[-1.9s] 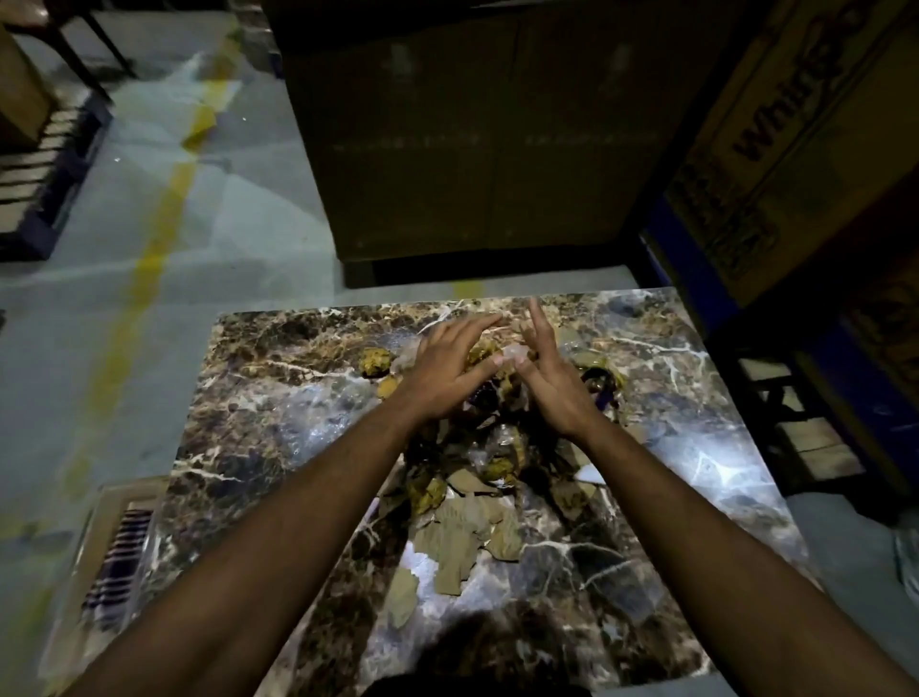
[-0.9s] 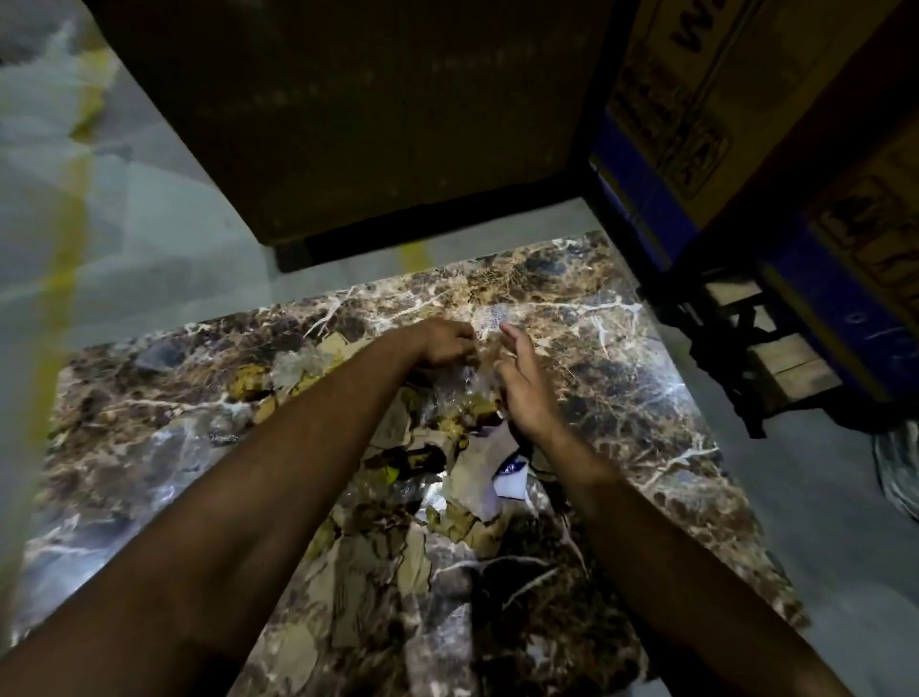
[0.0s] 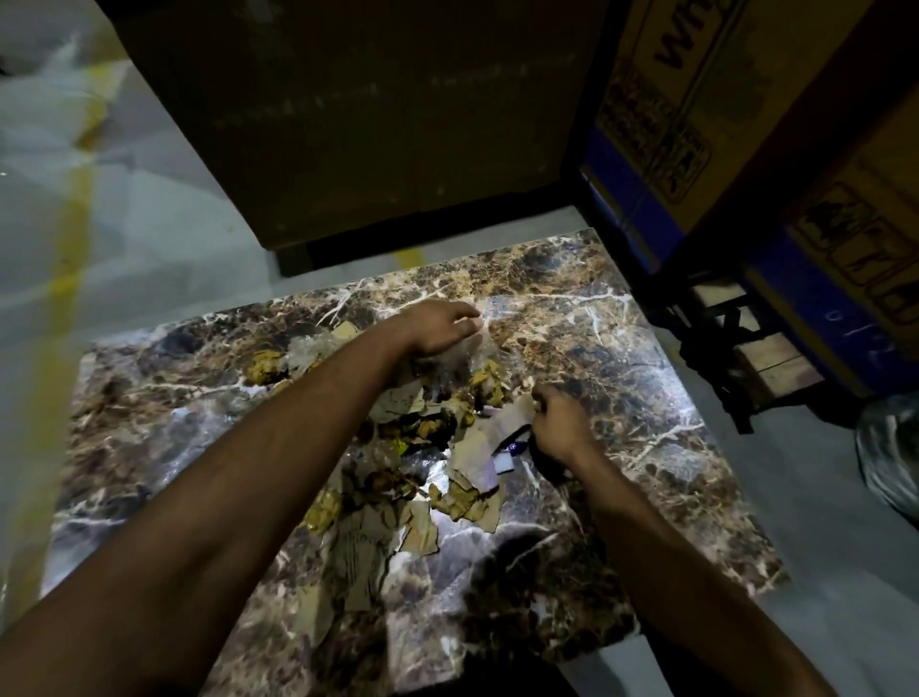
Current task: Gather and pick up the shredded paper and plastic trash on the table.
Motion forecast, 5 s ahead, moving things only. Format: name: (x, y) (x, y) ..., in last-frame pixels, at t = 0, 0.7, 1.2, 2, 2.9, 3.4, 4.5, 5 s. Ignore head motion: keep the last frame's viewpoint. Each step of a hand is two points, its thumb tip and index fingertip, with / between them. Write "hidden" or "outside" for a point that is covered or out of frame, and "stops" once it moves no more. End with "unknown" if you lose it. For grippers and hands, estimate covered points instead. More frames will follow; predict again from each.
bunch of paper scraps, clear plastic and blue wrapper: (438, 428) (369, 437) (346, 443) (284, 449) (277, 458) (326, 431) (401, 409) (364, 429)
left hand: (477, 321)/(475, 311) (322, 659)/(320, 645) (272, 602)/(274, 561) (180, 463)/(166, 442) (238, 486)/(160, 442) (277, 442)/(270, 402) (358, 446)/(363, 404) (379, 453)/(342, 401)
right hand: (538, 406)/(538, 386) (452, 524)/(451, 503) (365, 607)/(359, 586) (194, 427)/(180, 377) (234, 377)/(202, 345) (355, 469)/(342, 413) (498, 342)/(513, 326) (325, 401)/(340, 351)

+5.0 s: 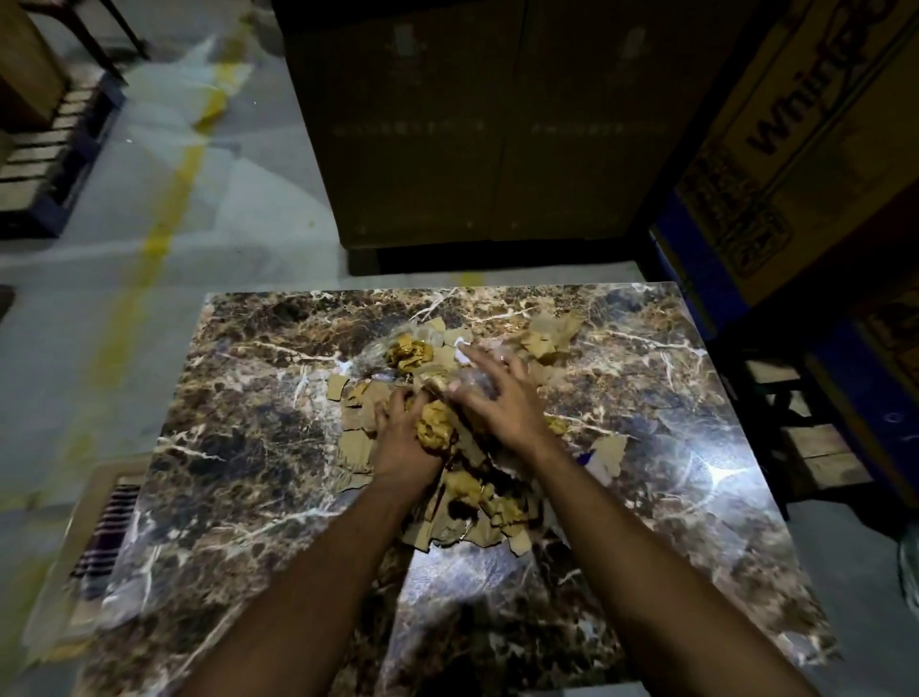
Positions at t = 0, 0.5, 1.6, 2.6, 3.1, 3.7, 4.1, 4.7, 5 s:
bunch of paper scraps, clear plastic and blue wrapper: (459, 417) (441, 414) (451, 416) (461, 390) (458, 389) (425, 363) (448, 387) (454, 356) (469, 358)
left hand: (462, 443)/(435, 389) (446, 425)/(412, 380) (429, 406)/(424, 390) (446, 360)/(449, 342) (467, 363)/(471, 364) (400, 347)/(385, 341) (430, 361)/(437, 348) (431, 350)/(461, 347) (391, 333)/(452, 297)
right hand: (444, 381)/(458, 341) (440, 422)/(449, 376) (456, 408)/(492, 355) (465, 380)/(466, 341) (485, 351)/(474, 338) (579, 335)/(570, 317) (457, 378)/(481, 336) (427, 373)/(451, 306) (439, 364)/(478, 319)

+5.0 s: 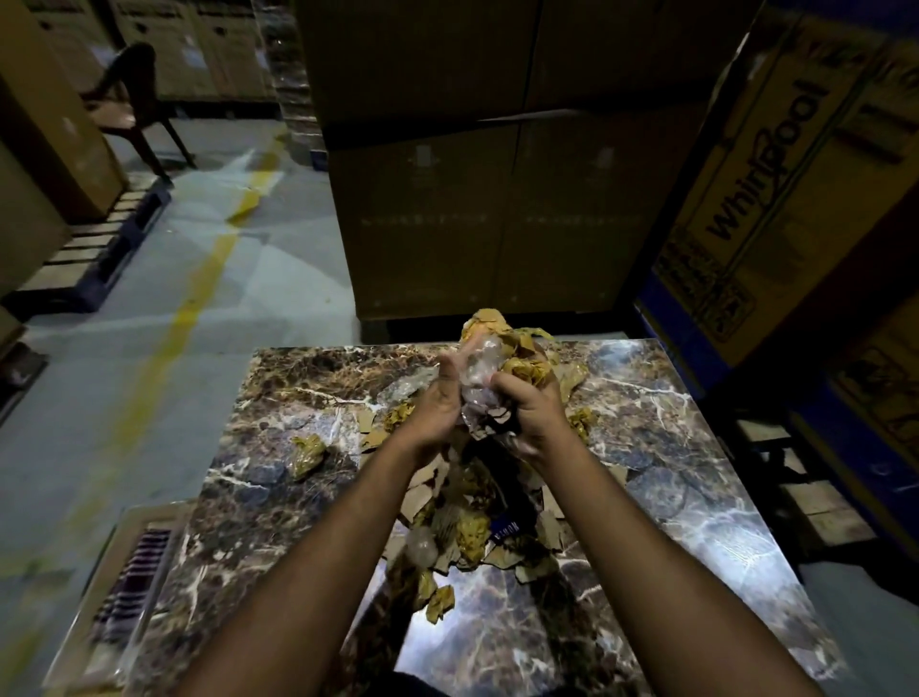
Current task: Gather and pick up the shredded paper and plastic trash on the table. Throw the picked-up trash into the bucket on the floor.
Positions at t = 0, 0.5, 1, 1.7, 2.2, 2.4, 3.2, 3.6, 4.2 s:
bunch of paper scraps, clear plastic and blue wrapper: (495, 374) (579, 310) (537, 360) (505, 374) (525, 384) (527, 397) outside outside outside
left hand: (446, 343)/(482, 328) (477, 422)/(484, 415) (471, 390)/(480, 379) (501, 362)/(496, 348) (521, 373)/(498, 341) (508, 389)/(508, 371) outside outside outside
right hand: (473, 378)/(498, 352) (575, 313)/(554, 297) (550, 360)/(531, 360) (483, 400)/(500, 343) (524, 370)/(520, 341) (527, 383)/(522, 384) outside outside outside

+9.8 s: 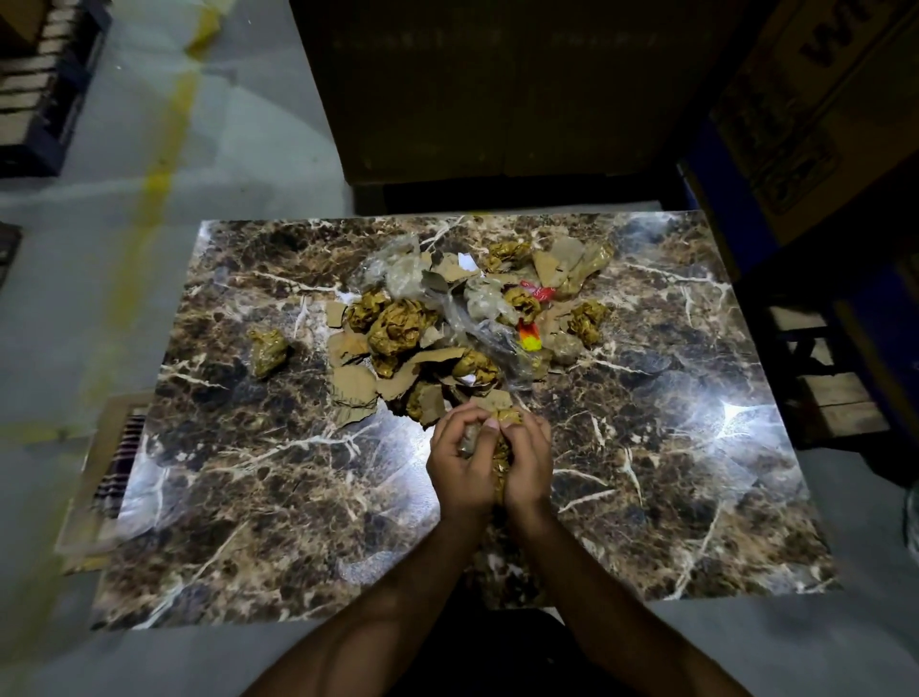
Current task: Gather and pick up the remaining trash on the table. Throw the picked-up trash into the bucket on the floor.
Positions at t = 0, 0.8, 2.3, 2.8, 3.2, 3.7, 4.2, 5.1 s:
bunch of crumpled brown paper and cardboard scraps: (491, 443) (514, 385) (171, 605) outside outside outside outside hidden
left hand: (491, 422)/(492, 415) (526, 362)/(528, 344) (101, 603)/(138, 584) outside outside outside outside outside
right hand: (506, 419)/(495, 416) (527, 361)/(525, 351) (139, 582)/(130, 545) outside outside outside outside outside

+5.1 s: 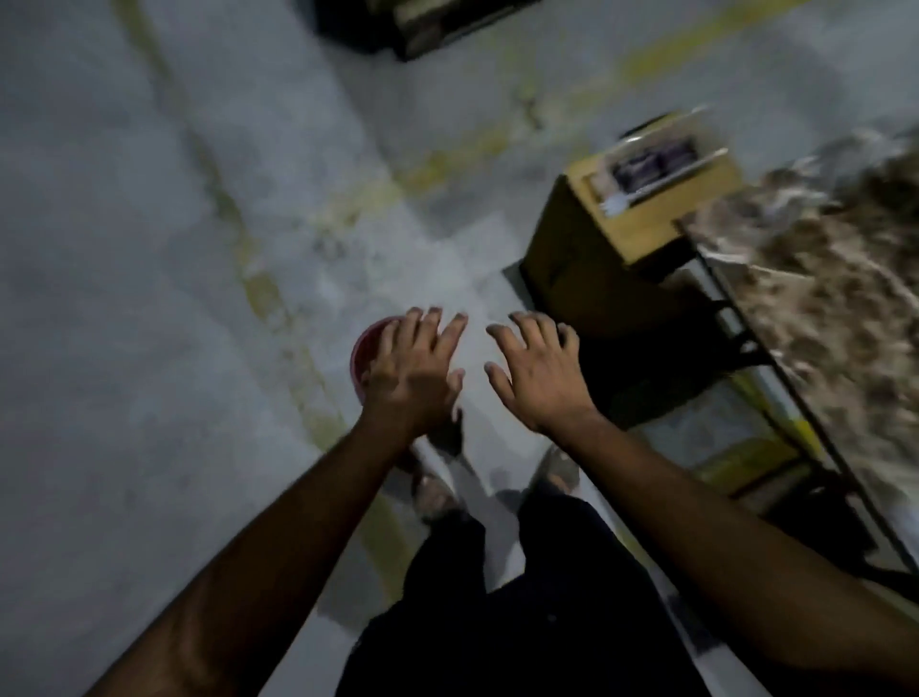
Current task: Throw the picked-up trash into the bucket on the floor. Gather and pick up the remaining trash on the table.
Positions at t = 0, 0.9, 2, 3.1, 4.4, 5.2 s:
left hand: (458, 372)/(456, 315) outside outside outside outside outside
right hand: (491, 365)/(497, 331) outside outside outside outside outside

